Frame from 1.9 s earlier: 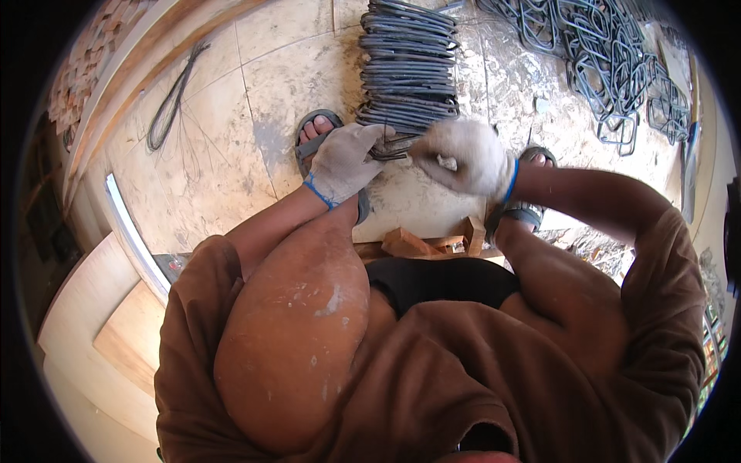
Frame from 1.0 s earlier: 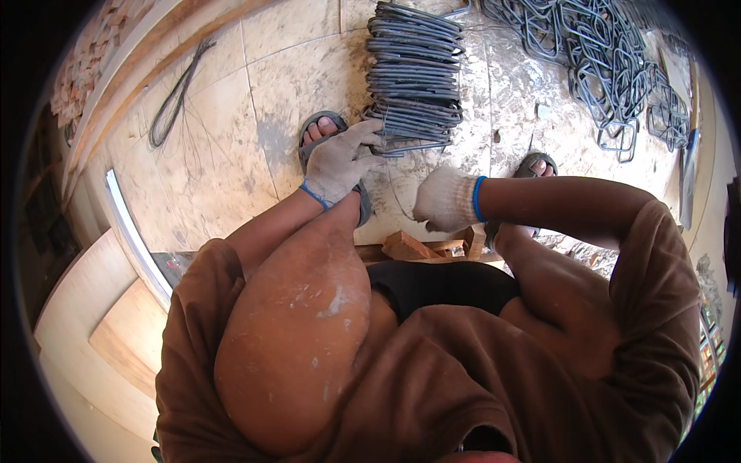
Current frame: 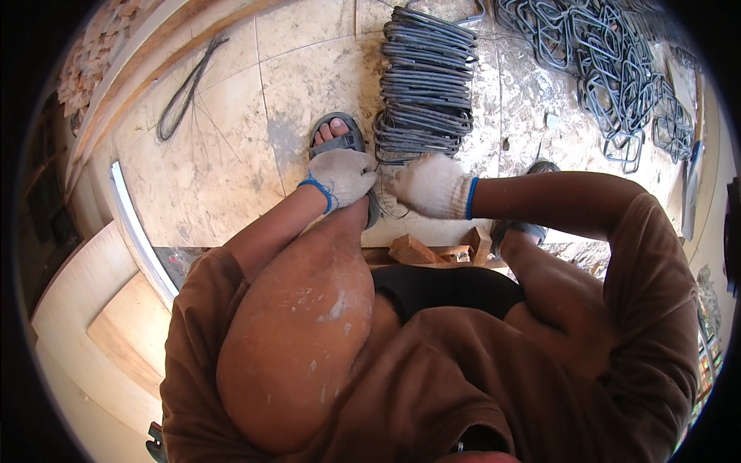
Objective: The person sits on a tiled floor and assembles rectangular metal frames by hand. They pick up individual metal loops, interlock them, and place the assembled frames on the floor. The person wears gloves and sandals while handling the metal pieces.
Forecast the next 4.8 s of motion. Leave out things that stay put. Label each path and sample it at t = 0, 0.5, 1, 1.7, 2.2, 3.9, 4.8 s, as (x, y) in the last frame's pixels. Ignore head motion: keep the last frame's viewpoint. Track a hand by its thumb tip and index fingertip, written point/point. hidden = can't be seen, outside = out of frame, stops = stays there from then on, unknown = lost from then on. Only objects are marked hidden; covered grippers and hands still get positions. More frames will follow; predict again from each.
stack of rectangular metal loops: (427, 87) (429, 80) (430, 77) (429, 73) (427, 76) (424, 67) (425, 61)
thin tie wire: (386, 199) (403, 215) (400, 200) (396, 181) hidden (309, 94) (320, 93)
left hand: (373, 177)/(366, 175) (357, 194)/(348, 192) (355, 171)/(349, 165) (331, 151)/(337, 154) (278, 91)/(283, 93) (332, 109)/(326, 128) (260, 123)/(273, 132)
right hand: (402, 199)/(398, 186) (407, 154)/(402, 133) (402, 155)/(402, 133) (403, 154)/(403, 132) (405, 155)/(405, 138) (378, 137)/(371, 126) (383, 133)/(373, 123)

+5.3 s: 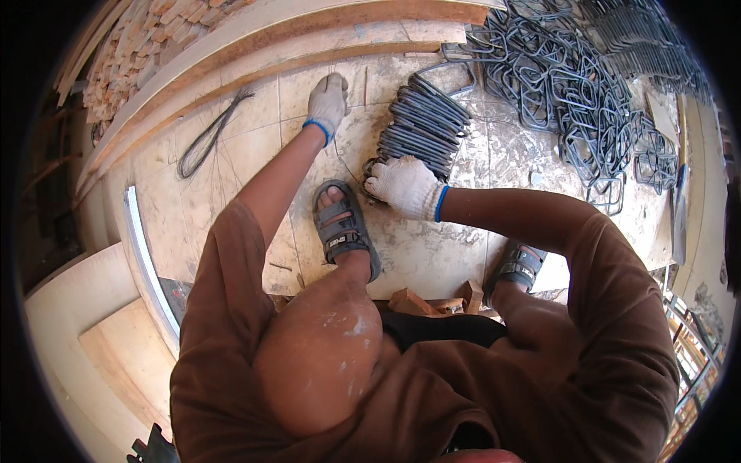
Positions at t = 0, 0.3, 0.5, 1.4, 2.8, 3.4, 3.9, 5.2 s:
stack of rectangular metal loops: (424, 131) (419, 135) (412, 146) (412, 152) (406, 152) (410, 155) (407, 155) (413, 151)
thin tie wire: (338, 156) (351, 159) (350, 157) (390, 61) (399, 57) (420, 49) (414, 50) (407, 67)
left hand: (335, 75)/(345, 85) (387, 68)/(394, 81) (385, 74)/(387, 86) (384, 73)/(386, 82) (413, 54)/(422, 63) (417, 56)/(420, 76) (410, 57)/(417, 77) (408, 68)/(413, 82)
right hand: (387, 197)/(377, 188) (385, 196)/(377, 182) (435, 111)/(440, 102) (419, 72)/(423, 76) (419, 26)/(417, 37) (477, 107)/(477, 121) (455, 121)/(455, 128) (423, 143)/(451, 85)

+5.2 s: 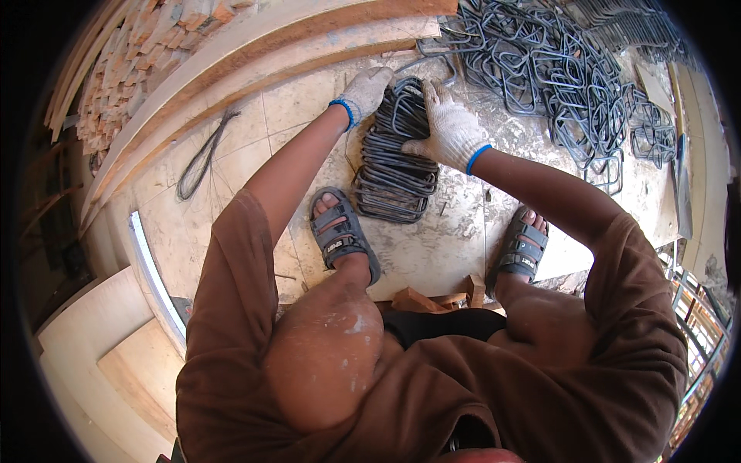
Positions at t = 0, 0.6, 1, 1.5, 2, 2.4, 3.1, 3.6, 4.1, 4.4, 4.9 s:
stack of rectangular metal loops: (397, 152) (394, 154) (403, 153) (396, 159) (401, 153) (401, 153) (401, 153) (394, 154) (405, 141) stops
thin tie wire: (386, 67) (391, 66) (394, 65) (363, 55) (380, 58) (392, 68) (409, 53) (402, 61) hidden hidden hidden
left hand: (385, 69)/(393, 81) (382, 71)/(388, 81) (399, 72)/(397, 79) (366, 61)/(379, 72) (380, 60)/(383, 70) (392, 75)/(392, 76) (402, 51)/(397, 67) (395, 63)/(398, 73) (396, 59)/(396, 68) (398, 60)/(407, 70) (393, 62)/(404, 72)
right hand: (408, 142)/(430, 81) (418, 123)/(431, 93) (424, 87)/(438, 91) (402, 90)/(430, 97) (412, 58)/(416, 66) (395, 58)/(402, 52) (400, 56)/(409, 50) (412, 42)/(428, 45) (377, 216)/(354, 202) (372, 213)/(352, 197) (408, 192)/(401, 138)

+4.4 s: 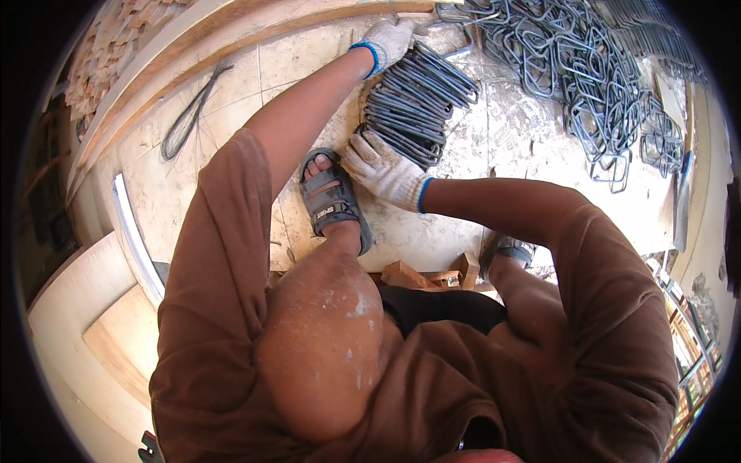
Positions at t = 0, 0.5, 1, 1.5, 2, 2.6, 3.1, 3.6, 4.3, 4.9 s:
stack of rectangular metal loops: (412, 105) (415, 101) (410, 92) (402, 98) (419, 91) (423, 100) (418, 109) (423, 102) (425, 94) (422, 88)
left hand: (408, 22)/(415, 33) (402, 23)/(413, 35) (395, 20)/(405, 35) (395, 19)/(404, 34) (391, 23)/(394, 31) (378, 19)/(389, 40) (378, 23)/(389, 44) (375, 21)/(385, 50) (374, 26)/(388, 38) (362, 28)/(373, 33)
right hand: (365, 180)/(345, 162) (407, 161)/(406, 102) (386, 171)/(345, 154) (399, 157)/(379, 112) (443, 133)/(410, 112) (427, 172)/(405, 117) (412, 128)/(409, 75) (424, 172)/(404, 145) (427, 150)/(412, 97) (445, 138)/(416, 95)

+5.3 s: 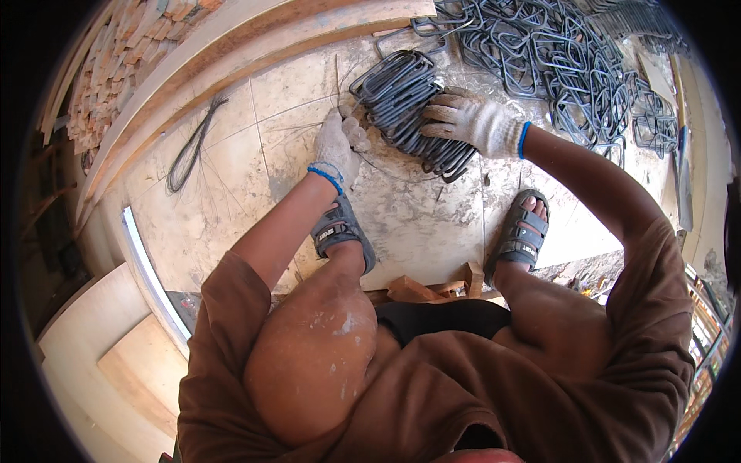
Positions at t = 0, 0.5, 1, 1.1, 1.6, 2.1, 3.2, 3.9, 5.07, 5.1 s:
stack of rectangular metal loops: (411, 113) (409, 116) (428, 121) (425, 124) (426, 124) (430, 127) (427, 127) (426, 124) (411, 168) (415, 174)
thin tie wire: (315, 123) (295, 112) (303, 106) (300, 109) (301, 108) (301, 103) (310, 112) (308, 109) (257, 160) (272, 165)
left hand: (333, 107)/(344, 111) (321, 97)/(328, 100) (326, 95)/(334, 97) (326, 96)/(333, 97) (326, 94)/(335, 95) (325, 89)/(334, 90) (319, 103)/(334, 101) (329, 96)/(335, 107) (290, 166)/(305, 194) (300, 166)/(315, 194)
right hand: (460, 134)/(420, 124) (464, 154)/(430, 119) (408, 96)/(360, 67) (408, 100)/(359, 71) (410, 98)/(371, 77) (389, 97)/(378, 75) (409, 55)/(431, 55) (421, 65)/(440, 70) (479, 164)/(492, 168) (478, 165)/(489, 169)

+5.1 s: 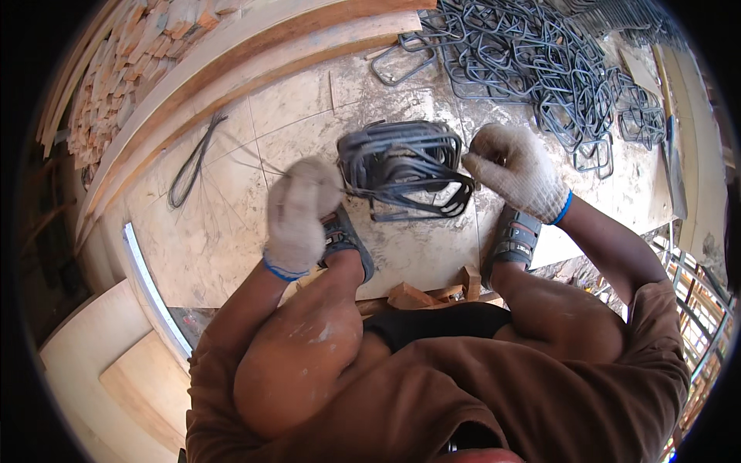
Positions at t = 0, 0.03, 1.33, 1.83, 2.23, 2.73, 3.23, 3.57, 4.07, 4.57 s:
stack of rectangular metal loops: (404, 167) (408, 172) (396, 181) (384, 183) (385, 180) (391, 173) (398, 176) (392, 181) stops
thin tie wire: (261, 162) (275, 167) (362, 118) (352, 160) (327, 175) (315, 172) (304, 158) (294, 166) (280, 178) (285, 176)
left hand: (292, 167)/(306, 194) (301, 167)/(315, 194) (336, 116)/(350, 139) (325, 122)/(343, 138) (275, 137)/(293, 153) (257, 140)/(269, 155) (189, 104)/(221, 93) (181, 131)/(212, 119) (245, 180)/(209, 177) (328, 208)/(335, 193)
right hand: (469, 161)/(481, 166) (467, 163)/(479, 167) (445, 168)/(440, 163) (391, 208)/(392, 168) (377, 224)/(371, 199) (411, 229)/(403, 223) (436, 236)/(421, 230) (437, 233)/(434, 225) (429, 226)/(427, 216) (425, 223)/(423, 212)

